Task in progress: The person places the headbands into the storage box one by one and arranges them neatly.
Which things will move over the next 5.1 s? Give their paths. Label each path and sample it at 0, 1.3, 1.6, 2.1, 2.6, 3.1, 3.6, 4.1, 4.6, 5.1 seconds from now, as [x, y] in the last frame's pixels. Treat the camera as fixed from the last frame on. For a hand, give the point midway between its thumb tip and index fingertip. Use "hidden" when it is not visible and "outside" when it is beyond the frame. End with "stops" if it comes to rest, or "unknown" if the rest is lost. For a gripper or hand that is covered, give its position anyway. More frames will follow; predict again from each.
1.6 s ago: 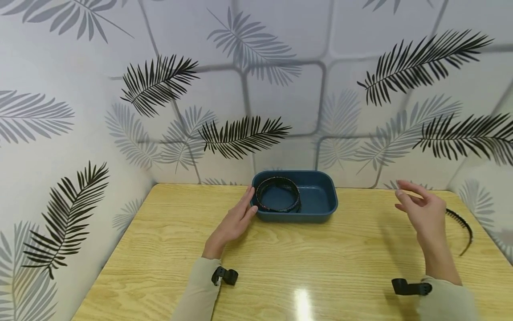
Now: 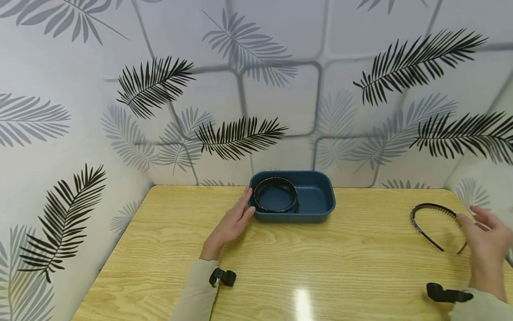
black toothed headband: [439, 224] [438, 224] [437, 224] [435, 223] [433, 222] [432, 222] [428, 221] [422, 219] [413, 214] [399, 207]
right hand: [449, 205] [449, 223] [449, 224] [450, 222] [439, 219] [439, 221] [438, 220] [431, 218] [422, 211] [409, 203]

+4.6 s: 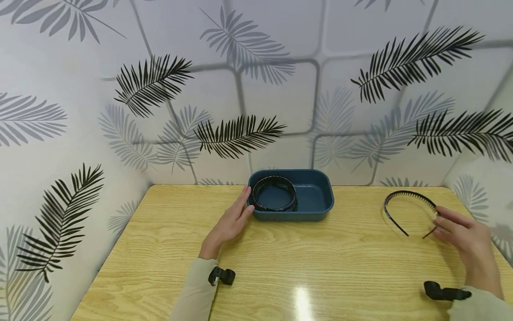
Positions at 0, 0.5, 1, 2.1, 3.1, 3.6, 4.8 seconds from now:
black toothed headband: [410, 211] [397, 204] [380, 200] [348, 195] [322, 199] [314, 197] [281, 187]
right hand: [420, 209] [407, 201] [392, 195] [363, 189] [337, 193] [330, 191] [299, 179]

